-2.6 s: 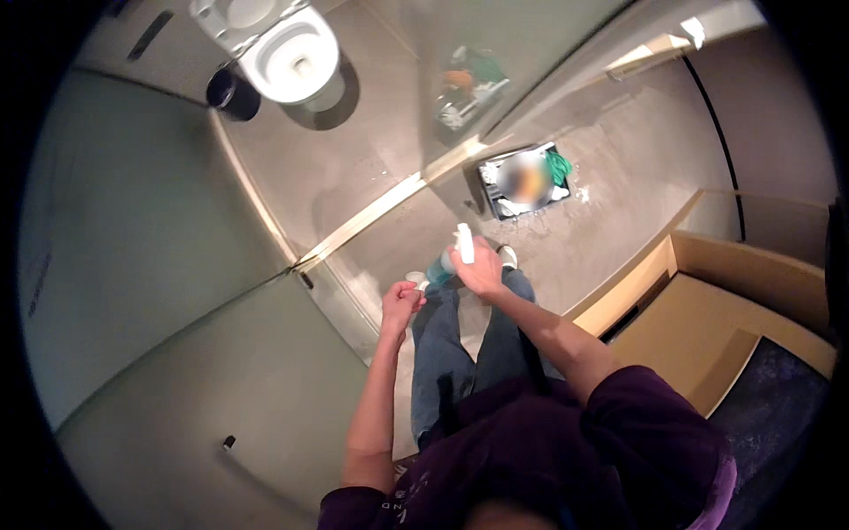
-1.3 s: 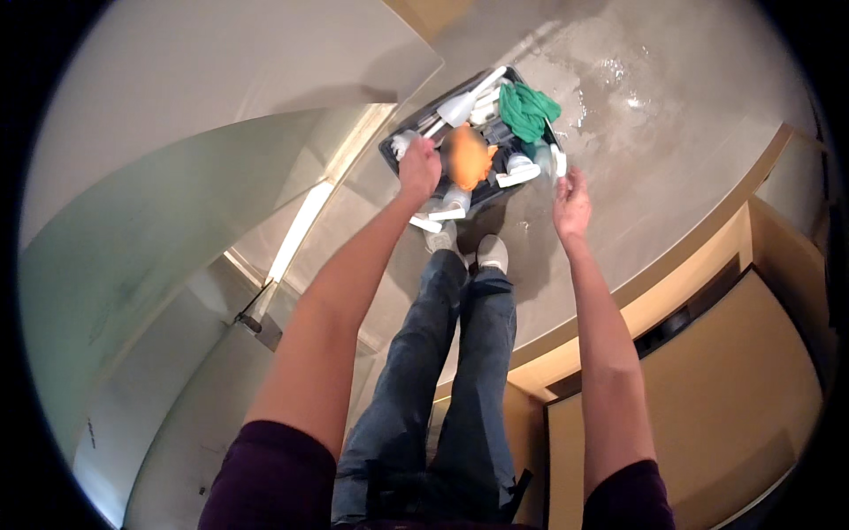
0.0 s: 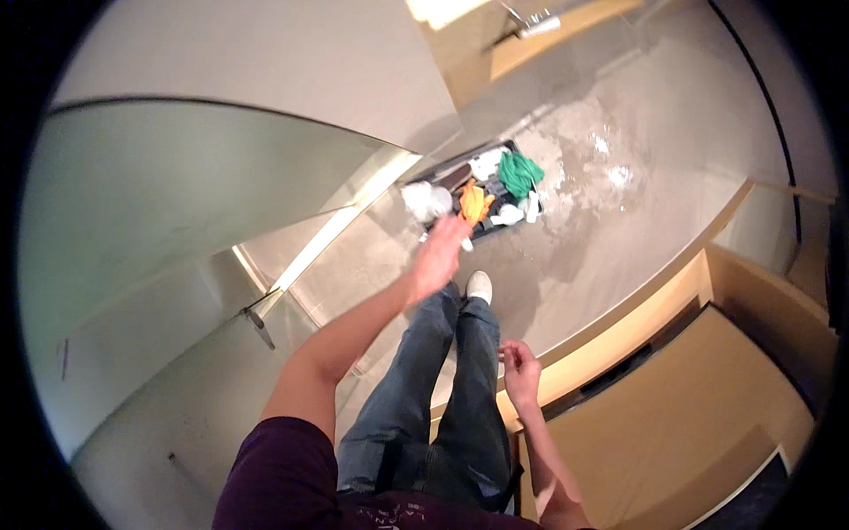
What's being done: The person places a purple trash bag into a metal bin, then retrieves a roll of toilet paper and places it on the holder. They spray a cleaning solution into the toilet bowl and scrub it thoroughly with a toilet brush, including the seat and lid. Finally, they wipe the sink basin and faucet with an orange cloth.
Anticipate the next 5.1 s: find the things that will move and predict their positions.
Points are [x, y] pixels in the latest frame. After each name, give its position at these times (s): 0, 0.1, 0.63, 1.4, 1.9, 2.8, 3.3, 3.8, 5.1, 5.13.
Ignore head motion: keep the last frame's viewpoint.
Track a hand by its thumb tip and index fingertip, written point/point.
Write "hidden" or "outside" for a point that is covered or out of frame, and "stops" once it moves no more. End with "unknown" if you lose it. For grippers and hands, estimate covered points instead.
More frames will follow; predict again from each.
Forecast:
white toilet brush: [438, 203] [431, 226] [271, 344] [170, 286] [216, 254] [238, 166] [275, 154] [306, 150] [267, 212] [270, 199]
left hand: [451, 248]/[465, 235] [458, 287]/[470, 275] [372, 411]/[374, 400] [163, 281]/[174, 281] [210, 257]/[223, 254] [269, 263]/[275, 261] [262, 254]/[267, 251] [266, 251]/[269, 248] stops
right hand: [507, 348]/[504, 343] [505, 328]/[499, 324] [329, 371]/[328, 366] [194, 323]/[195, 299] [227, 272]/[224, 240] [252, 170]/[242, 166] [289, 153]/[276, 147] [317, 151]/[305, 145] [280, 212]/[270, 208] [285, 202]/[274, 197]

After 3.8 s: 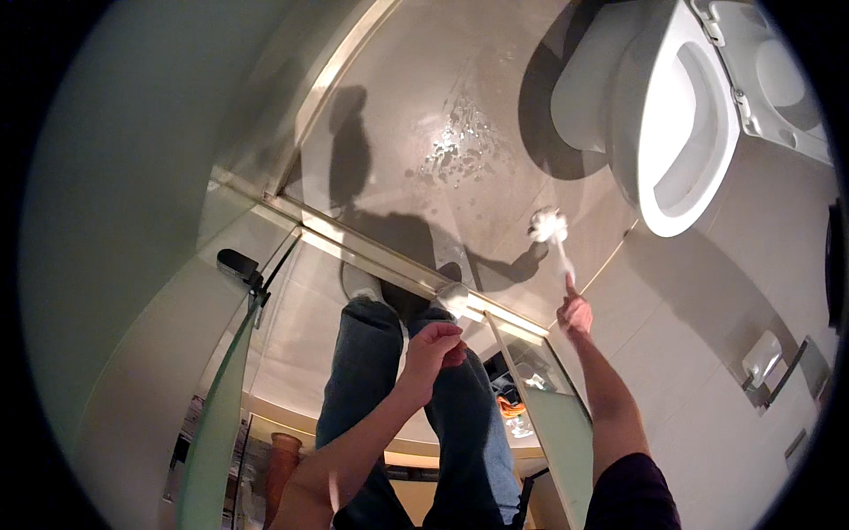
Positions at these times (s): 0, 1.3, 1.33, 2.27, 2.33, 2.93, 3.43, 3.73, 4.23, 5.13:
white toilet brush: [561, 257] [455, 183] [483, 191] [397, 202] [376, 206] [460, 295] [454, 292] [478, 310] [337, 238] [537, 339]
left hand: [454, 336]/[457, 332] [449, 333]/[453, 330] [453, 335]/[457, 332] [467, 343]/[469, 341] [461, 343]/[464, 341] [431, 375]/[435, 371] [421, 382]/[424, 381] [422, 385]/[425, 382] [392, 374]/[395, 370] [380, 387]/[382, 381]
right hand: [566, 298]/[570, 262] [472, 236]/[468, 194] [493, 249]/[492, 208] [420, 246]/[411, 218] [411, 247]/[399, 221] [465, 329]/[478, 303] [465, 343]/[463, 305] [474, 343]/[479, 327] [358, 262]/[352, 255] [525, 369]/[513, 386]

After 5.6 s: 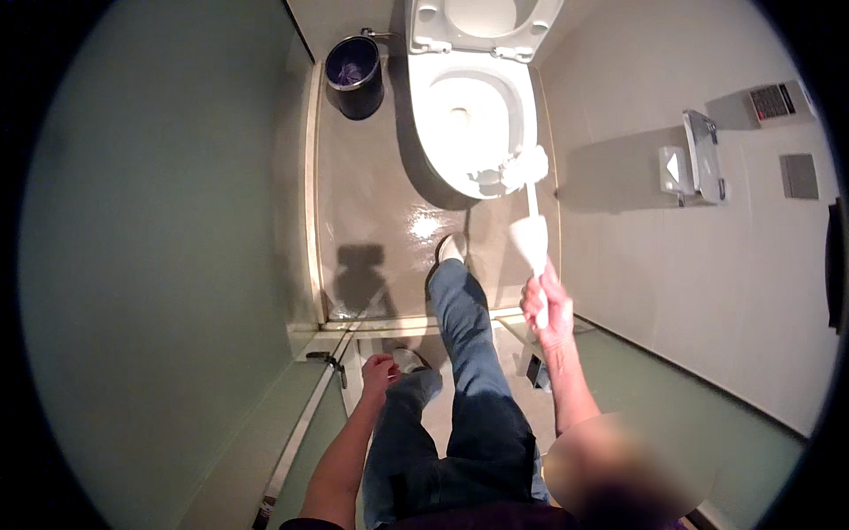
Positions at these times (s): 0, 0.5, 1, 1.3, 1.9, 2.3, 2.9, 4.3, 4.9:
white toilet brush: [531, 232] [471, 132] [488, 185] [485, 133] [472, 128] [489, 101] [468, 133] [521, 181] [511, 184]
left hand: [390, 362]/[390, 358] [361, 347]/[361, 345] [382, 255]/[384, 253] [358, 261]/[361, 256] [370, 253]/[372, 250] [387, 247]/[388, 245] [398, 256]/[399, 253] [397, 274]/[398, 272] [377, 262]/[378, 259]
right hand: [544, 275]/[539, 253] [479, 152]/[481, 139] [511, 205]/[500, 187] [503, 160]/[503, 143] [476, 138]/[476, 141] [495, 116]/[493, 118] [483, 142]/[483, 140] [555, 175]/[535, 169] [534, 193]/[524, 180]

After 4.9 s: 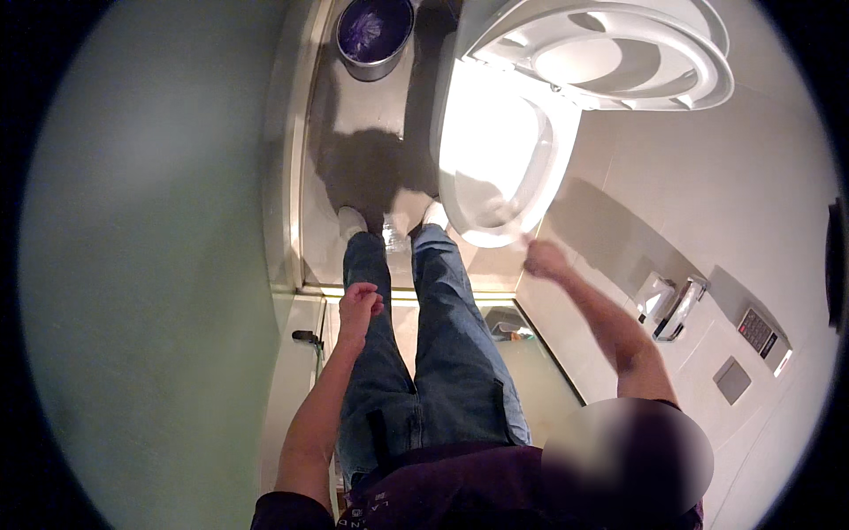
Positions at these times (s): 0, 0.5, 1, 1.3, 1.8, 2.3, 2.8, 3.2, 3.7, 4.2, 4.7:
white toilet brush: [512, 228] [489, 231] [560, 129] [501, 112] [479, 104] [479, 258] [581, 142] [536, 268] [489, 172] [521, 238] [546, 208]
left hand: [373, 292]/[374, 287] [370, 275]/[371, 270] [375, 289]/[377, 284] [366, 289]/[368, 284] [350, 288]/[352, 283] unknown
right hand: [530, 249]/[525, 225] [512, 263]/[509, 238] [539, 165]/[555, 149] [487, 166]/[513, 132] [478, 157]/[497, 120] [482, 316]/[490, 279] [588, 196]/[590, 165] [542, 309]/[545, 283] [494, 203]/[499, 179] [545, 270]/[542, 255] [566, 240]/[564, 217]

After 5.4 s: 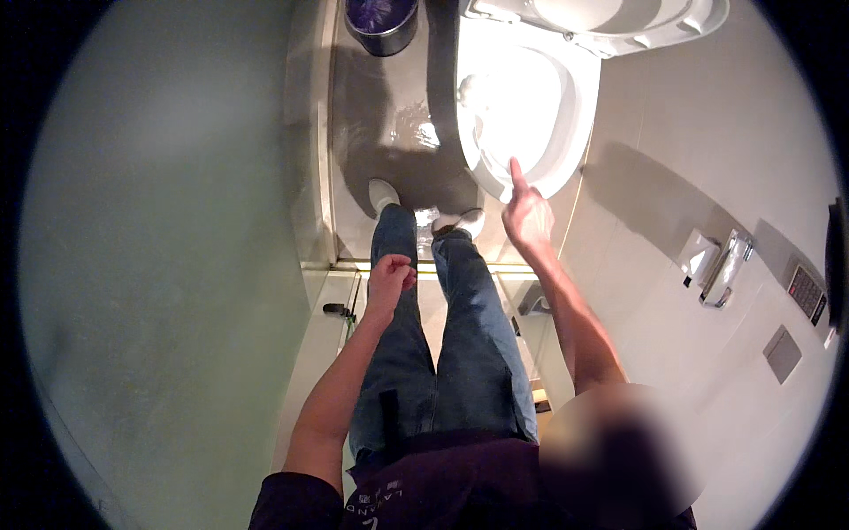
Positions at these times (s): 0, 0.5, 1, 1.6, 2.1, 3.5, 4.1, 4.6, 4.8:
white toilet brush: [496, 135] [587, 184] [534, 94] [519, 110] [549, 181] [571, 85] [515, 180] [538, 177] [628, 146]
left hand: [406, 267]/[407, 262] [419, 269]/[421, 265] [403, 267]/[405, 263] [391, 261]/[392, 258] [447, 242]/[449, 237] [413, 246]/[415, 242] [390, 230]/[392, 225] [420, 226]/[424, 221] [438, 225]/[439, 219]
right hand: [520, 198]/[517, 165] [607, 239]/[596, 208] [561, 131]/[556, 111] [530, 129]/[530, 116] [564, 220]/[560, 192] [599, 139]/[591, 109] [529, 224]/[534, 193] [558, 229]/[558, 201] [631, 209]/[646, 183]

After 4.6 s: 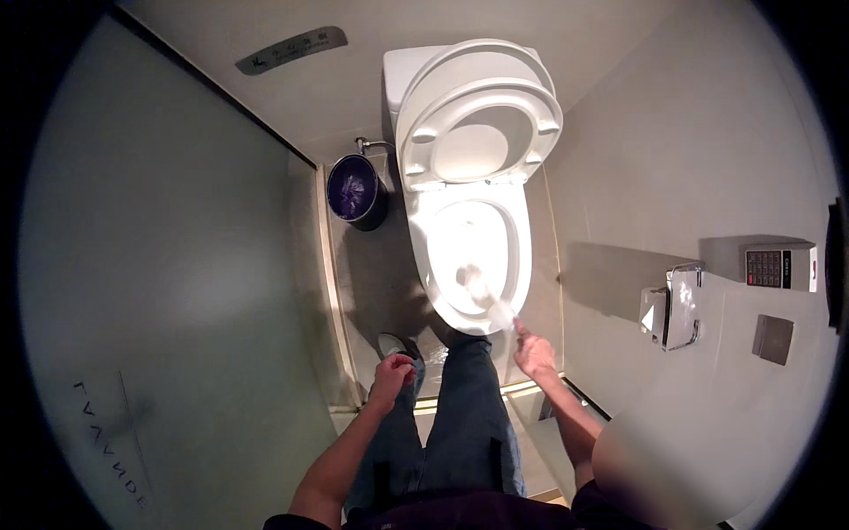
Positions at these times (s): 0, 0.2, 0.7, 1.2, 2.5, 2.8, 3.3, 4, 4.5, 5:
white toilet brush: [496, 307] [549, 257] [536, 113] [488, 195] [530, 205] [492, 280] [580, 267] [460, 179] [558, 196] [517, 278]
white toilet seat: [479, 138] [479, 138] [479, 138] [479, 138] [479, 138] [478, 126] [493, 236] hidden hidden [474, 261]
white toilet lid: [478, 119] [478, 119] [478, 119] [478, 119] [478, 119] [471, 121] [487, 218] [473, 273] [488, 238] [485, 120]
left hand: [408, 365]/[411, 361] [422, 363]/[423, 358] [442, 363]/[443, 360] [440, 371]/[440, 369] [385, 190]/[378, 181] [432, 66]/[428, 70] [455, 220]/[442, 221] [464, 343]/[442, 334] [455, 249]/[453, 253] [428, 125]/[421, 132]
right hand: [523, 343]/[518, 321] [570, 306]/[572, 280] [590, 152]/[577, 121] [537, 218]/[510, 200] [560, 259]/[553, 228] [516, 320]/[510, 294] [586, 303]/[584, 291] [503, 204]/[476, 184] [580, 238]/[574, 207] [531, 316]/[535, 299]

